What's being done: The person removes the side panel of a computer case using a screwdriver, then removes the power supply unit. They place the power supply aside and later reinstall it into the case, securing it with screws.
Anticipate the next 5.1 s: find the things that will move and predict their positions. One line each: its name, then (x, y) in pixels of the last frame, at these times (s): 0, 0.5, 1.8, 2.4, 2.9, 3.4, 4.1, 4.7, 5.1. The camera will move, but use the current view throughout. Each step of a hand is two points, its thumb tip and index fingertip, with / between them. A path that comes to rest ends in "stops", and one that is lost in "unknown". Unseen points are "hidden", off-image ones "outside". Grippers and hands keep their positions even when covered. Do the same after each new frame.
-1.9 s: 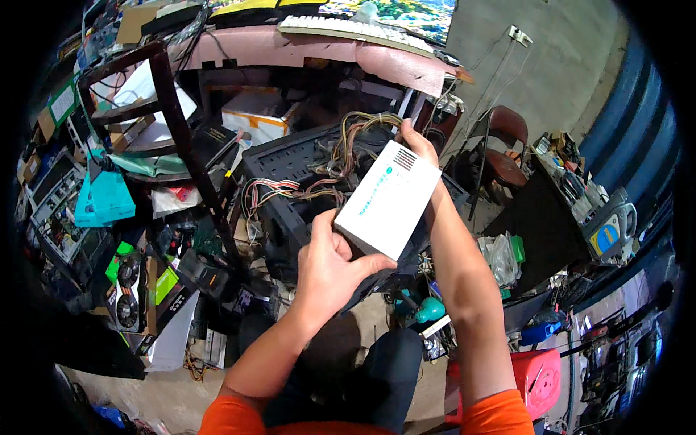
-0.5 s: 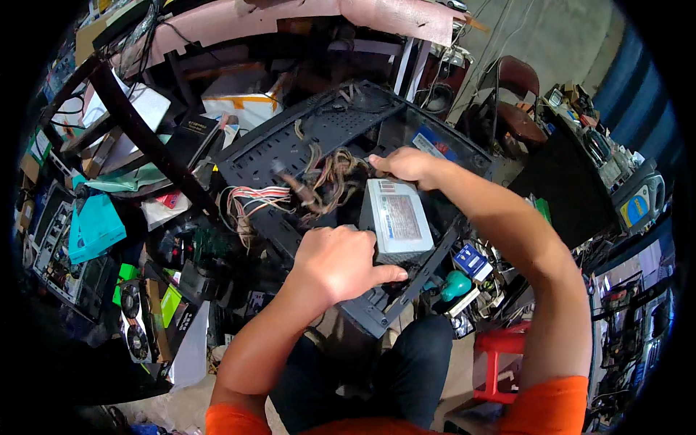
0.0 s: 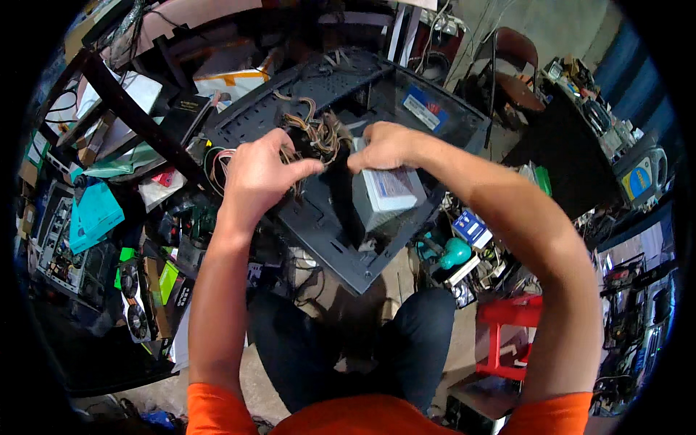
silver power supply unit with cables: (386, 190) (359, 213) (313, 221) (297, 230) (279, 230) (336, 245) stops
long yellow-handled screwdriver: hidden hidden hidden hidden hidden (437, 314) (408, 320) (411, 353) (402, 353)
left hand: (311, 163)/(286, 155) (277, 112)/(255, 118) (292, 123)/(278, 108) (302, 166)/(264, 178) (257, 139)/(241, 145) (166, 153)/(177, 142) (336, 321)/(341, 325) (352, 292)/(360, 290) (345, 291)/(354, 288)
right hand: (356, 167)/(374, 155) (327, 205)/(335, 183) (336, 167)/(332, 138) (333, 275)/(347, 282) (348, 259)/(347, 269) (437, 326)/(434, 327) (412, 351)/(420, 348) (462, 402)/(470, 399) (452, 398)/(460, 396)

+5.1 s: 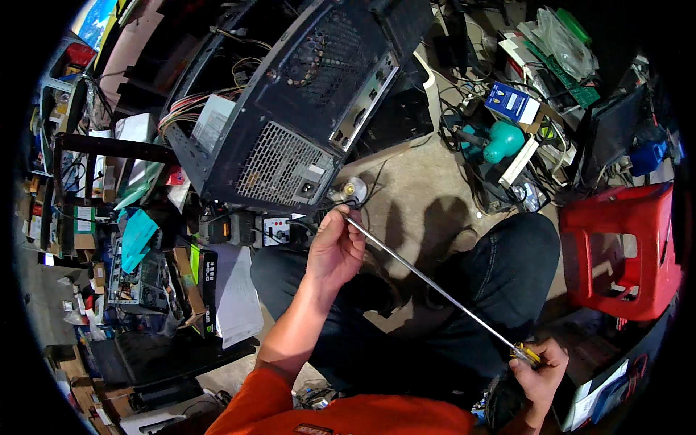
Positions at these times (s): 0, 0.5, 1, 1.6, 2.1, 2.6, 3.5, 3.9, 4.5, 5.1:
long yellow-handled screwdriver: (443, 291) (448, 295) (440, 318) (475, 354) (487, 389) (491, 364) (440, 295) (436, 271) (422, 272) (427, 271)
left hand: (332, 216)/(344, 210) (335, 218)/(345, 216) (324, 217)/(327, 210) (299, 179)/(309, 167) (284, 177)/(278, 149) (297, 189)/(302, 200) (265, 227)/(311, 231) (220, 117)/(202, 107) (234, 119)/(203, 129) (239, 118)/(203, 130)
right hand: (512, 360)/(527, 355) (518, 360)/(530, 354) (488, 371)/(497, 359) (478, 371)/(482, 357) (485, 397)/(495, 383) (489, 382)/(496, 366) (535, 356)/(533, 342) (546, 342)/(544, 325) (540, 336)/(541, 324) (547, 341)/(551, 326)

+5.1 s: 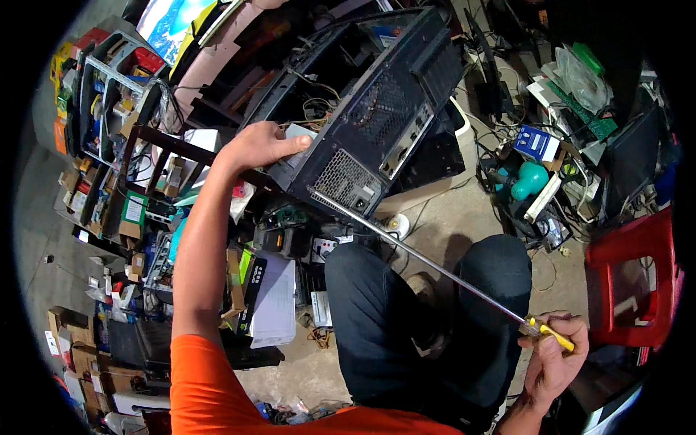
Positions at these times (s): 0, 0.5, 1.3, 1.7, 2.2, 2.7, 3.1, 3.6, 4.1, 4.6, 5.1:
long yellow-handled screwdriver: (444, 271) (446, 282) (454, 271) (454, 279) (448, 296) (449, 283) (456, 278) (449, 279) (447, 281) (495, 287) (473, 302)
left hand: (309, 144)/(276, 150) (312, 141)/(277, 150) (314, 142)/(280, 146) (316, 141)/(282, 148) (312, 140)/(278, 147) (311, 143)/(277, 148) (310, 142)/(276, 149) (310, 143)/(277, 147) (310, 143)/(277, 148) (323, 295)/(345, 286) (393, 239)/(402, 246)
right hand: (547, 335)/(554, 328) (561, 383)/(586, 356) (574, 378)/(597, 357) (561, 389)/(592, 367) (559, 397)/(587, 374) (567, 385)/(583, 358) (581, 367)/(603, 335) (551, 390)/(584, 352) (543, 391)/(574, 358) (565, 392)/(581, 375) (541, 384)/(550, 373)

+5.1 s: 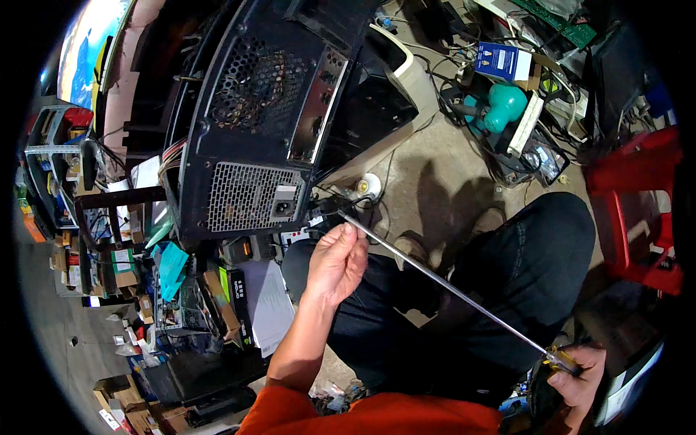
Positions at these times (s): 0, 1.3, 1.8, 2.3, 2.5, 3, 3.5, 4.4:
long yellow-handled screwdriver: (457, 293) (457, 286) (450, 286) (440, 259) (440, 252) (443, 239) (444, 227) (447, 241)
left hand: (345, 228)/(359, 234) (335, 212)/(345, 209) (332, 210)/(341, 205) (314, 191)/(323, 177) (311, 188)/(319, 172) (316, 186)/(324, 175) (335, 195)/(345, 182) (372, 199)/(395, 202)
right hand: (550, 378)/(563, 355) (542, 371)/(563, 352) (536, 371)/(557, 350) (539, 339)/(556, 316) (538, 330)/(554, 314) (548, 315)/(565, 297) (565, 307)/(584, 280) (585, 306)/(573, 301)

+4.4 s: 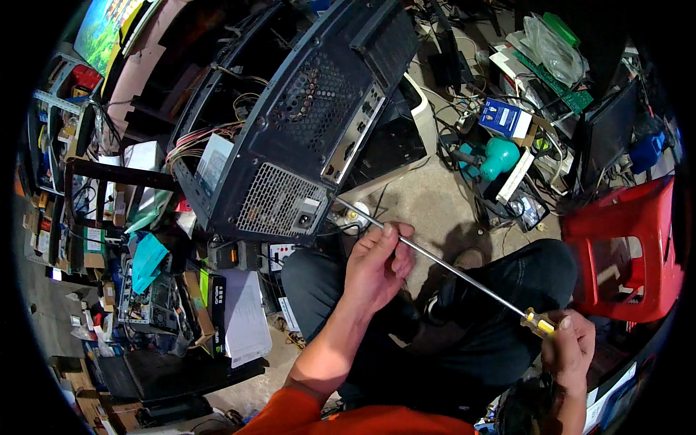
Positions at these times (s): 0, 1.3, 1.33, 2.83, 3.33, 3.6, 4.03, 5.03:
long yellow-handled screwdriver: (449, 268) (444, 264) (444, 259) (443, 266) (441, 267) (442, 264) (436, 307) (419, 324)
left hand: (388, 225)/(408, 230) (377, 217)/(398, 229) (378, 216)/(398, 228) (366, 212)/(387, 227) (365, 213)/(388, 228) (366, 216)/(388, 230) (335, 255)/(342, 247) (296, 255)/(308, 248)
right hand: (561, 324)/(549, 322) (541, 321)/(552, 300) (541, 320)/(553, 299) (523, 332)/(539, 312) (516, 336)/(535, 318) (520, 334)/(533, 324) (526, 367)/(538, 355) (508, 381)/(518, 370)

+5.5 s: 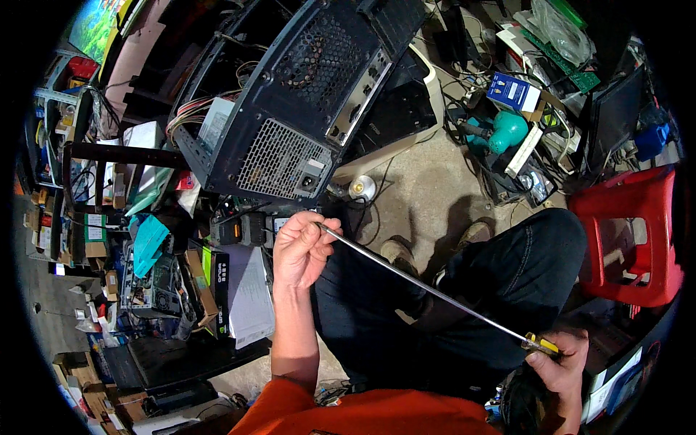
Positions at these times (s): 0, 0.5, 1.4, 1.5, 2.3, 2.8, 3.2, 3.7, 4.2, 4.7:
long yellow-handled screwdriver: (437, 294) (438, 297) (417, 277) (418, 274) (419, 274) (423, 274) (421, 277) (410, 276) (410, 275) (408, 270)
left hand: (308, 226)/(317, 217) (310, 228)/(319, 221) (300, 208)/(314, 201) (301, 208)/(315, 200) (323, 224)/(340, 203) (345, 219)/(364, 214) (347, 226)/(365, 221) (345, 220)/(365, 220) (345, 218)/(368, 221) (349, 224)/(367, 219)
right hand: (527, 354)/(535, 345) (524, 357)/(533, 347) (501, 347)/(514, 334) (503, 345)/(515, 333) (517, 354)/(532, 335) (533, 357)/(543, 337) (526, 362)/(540, 337) (508, 367)/(530, 332) (507, 357)/(515, 339) (502, 361)/(524, 325)

